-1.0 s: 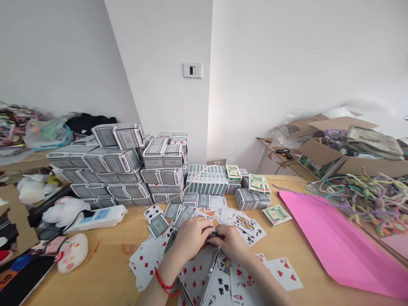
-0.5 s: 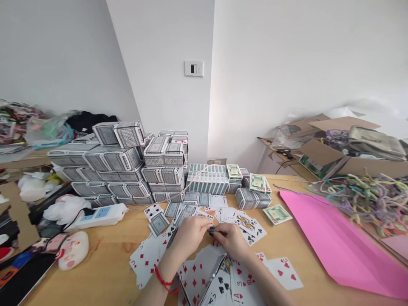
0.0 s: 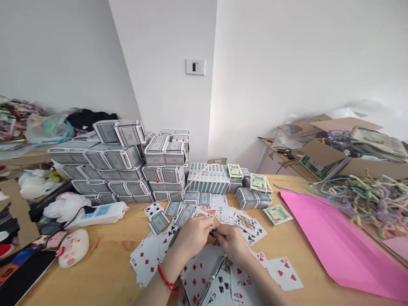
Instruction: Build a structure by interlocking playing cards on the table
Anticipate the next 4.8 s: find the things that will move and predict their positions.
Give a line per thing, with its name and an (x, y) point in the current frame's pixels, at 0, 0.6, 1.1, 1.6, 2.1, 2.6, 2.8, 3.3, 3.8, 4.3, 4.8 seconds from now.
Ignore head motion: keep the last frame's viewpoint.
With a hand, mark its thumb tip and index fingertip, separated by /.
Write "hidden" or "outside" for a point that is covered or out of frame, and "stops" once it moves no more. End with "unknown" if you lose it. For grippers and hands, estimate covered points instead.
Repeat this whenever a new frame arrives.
loop of interlocked folded playing cards: (201, 260) (200, 259) (192, 241) (192, 227) (192, 219) (194, 227) (193, 226) (196, 226) (204, 230) (205, 234) (205, 235)
left hand: (208, 226)/(210, 236) (203, 225)/(213, 223) (217, 279)/(207, 280) (200, 249)/(203, 251) (201, 244)/(201, 239) (174, 268)/(205, 236) (176, 267)/(202, 247) (186, 248)/(185, 257) (190, 212)/(201, 211) (193, 206)/(201, 203) (204, 223)/(206, 205)
right hand: (215, 233)/(215, 245) (214, 231)/(209, 224) (222, 236)/(212, 220) (224, 232)/(217, 229) (225, 229)/(219, 227) (232, 226)/(219, 222) (232, 226)/(219, 222) (229, 219)/(221, 222) (232, 212)/(229, 220) (228, 218)/(221, 206) (228, 221)/(222, 204)

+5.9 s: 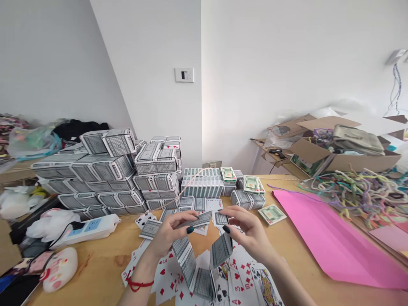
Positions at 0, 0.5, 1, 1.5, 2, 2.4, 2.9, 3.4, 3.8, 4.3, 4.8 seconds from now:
loop of interlocked folded playing cards: (203, 251) (203, 252) (203, 251) (203, 250) (203, 250) (204, 251) (204, 251) (204, 251) (211, 253) stops
left hand: (192, 229)/(196, 221) (193, 231)/(196, 224) (196, 232)/(199, 225) (195, 234)/(199, 226) (196, 237)/(199, 228) (196, 237)/(200, 230) (197, 238)/(200, 231) (197, 238)/(200, 230) (197, 234)/(200, 227) (200, 237)/(203, 230) (201, 237)/(204, 230)
right hand: (226, 226)/(220, 217) (224, 227)/(218, 219) (222, 229)/(218, 213) (220, 233)/(216, 215) (221, 236)/(217, 218) (221, 237)/(216, 218) (221, 238)/(217, 211) (226, 240)/(215, 207) (226, 217)/(222, 223) (227, 219)/(228, 226) (227, 218)/(227, 224)

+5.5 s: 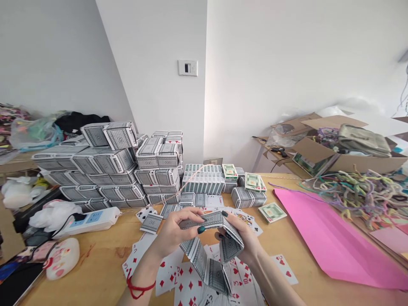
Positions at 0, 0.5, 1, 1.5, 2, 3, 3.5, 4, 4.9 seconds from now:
loop of interlocked folded playing cards: (211, 247) (207, 241) (206, 241) (206, 241) (208, 241) (207, 241) (209, 243) (198, 221) (208, 242)
left hand: (200, 230)/(203, 224) (199, 228)/(202, 219) (198, 225)/(202, 218) (198, 224)/(202, 218) (198, 224)/(202, 218) (196, 219)/(201, 214) (200, 217)/(203, 211) (175, 200)/(173, 193) (195, 244)/(197, 216)
right hand: (224, 215)/(223, 221) (222, 228)/(219, 205) (225, 218)/(219, 203) (221, 220)/(217, 204) (226, 217)/(222, 206) (232, 214)/(219, 201) (234, 206)/(222, 196) (228, 220)/(223, 198) (229, 208)/(224, 204)

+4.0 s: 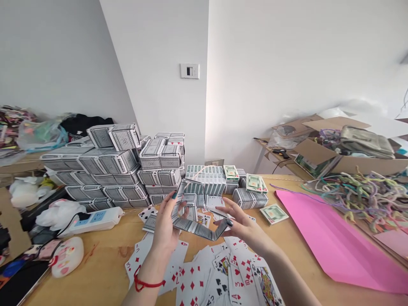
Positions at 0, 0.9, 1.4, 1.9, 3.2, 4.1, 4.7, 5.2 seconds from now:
loop of interlocked folded playing cards: (200, 221) (210, 242) (211, 247) (210, 249) (206, 247) (205, 249) (204, 249) (201, 254)
left hand: (177, 200)/(176, 194) (196, 244)/(199, 216) (212, 237)/(212, 226) (210, 233)/(211, 227) (198, 225)/(198, 219) (183, 237)/(191, 225) (177, 260)/(194, 219) (189, 255)/(196, 217)
right hand: (229, 220)/(224, 199) (231, 209)/(226, 205) (226, 212)/(219, 212) (222, 214)/(216, 216) (223, 220)/(218, 208) (230, 237)/(217, 227) (234, 250)/(219, 217) (230, 243)/(218, 220)

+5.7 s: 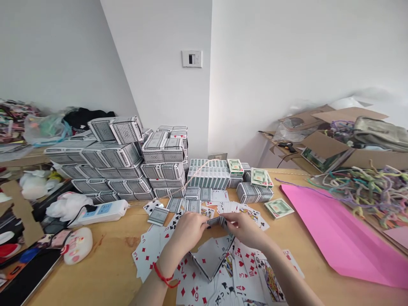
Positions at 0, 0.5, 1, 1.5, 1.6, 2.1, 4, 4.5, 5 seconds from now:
left hand: (208, 225)/(212, 229) (208, 223)/(215, 220) (192, 223)/(197, 212) (197, 221)/(202, 223) (198, 221)/(202, 223) (193, 221)/(199, 222) (182, 209)/(187, 208) (177, 210)/(184, 209) (174, 211)/(183, 210)
right hand: (228, 225)/(216, 221) (231, 217)/(221, 212) (228, 218)/(221, 211) (224, 222)/(217, 223) (224, 221)/(216, 224) (224, 222)/(213, 221) unknown

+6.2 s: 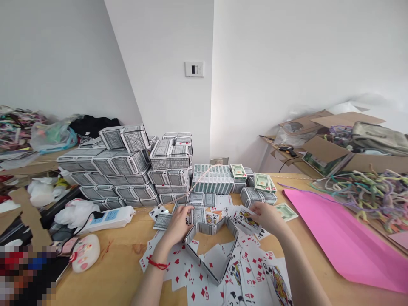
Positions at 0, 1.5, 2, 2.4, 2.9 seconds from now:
loop of interlocked folded playing cards: (212, 247) (217, 252) stops
black-suit face playing card: (251, 222) (251, 222) (244, 222) (248, 224) (241, 211)
left hand: (189, 224)/(194, 209) (211, 231)/(214, 233) (216, 232)/(216, 229) (193, 219)/(197, 208) (193, 224)/(200, 211)
right hand: (252, 217)/(253, 217) (248, 222)/(248, 211) (248, 232)/(249, 220) (250, 223)/(251, 222) (246, 207)/(244, 208)

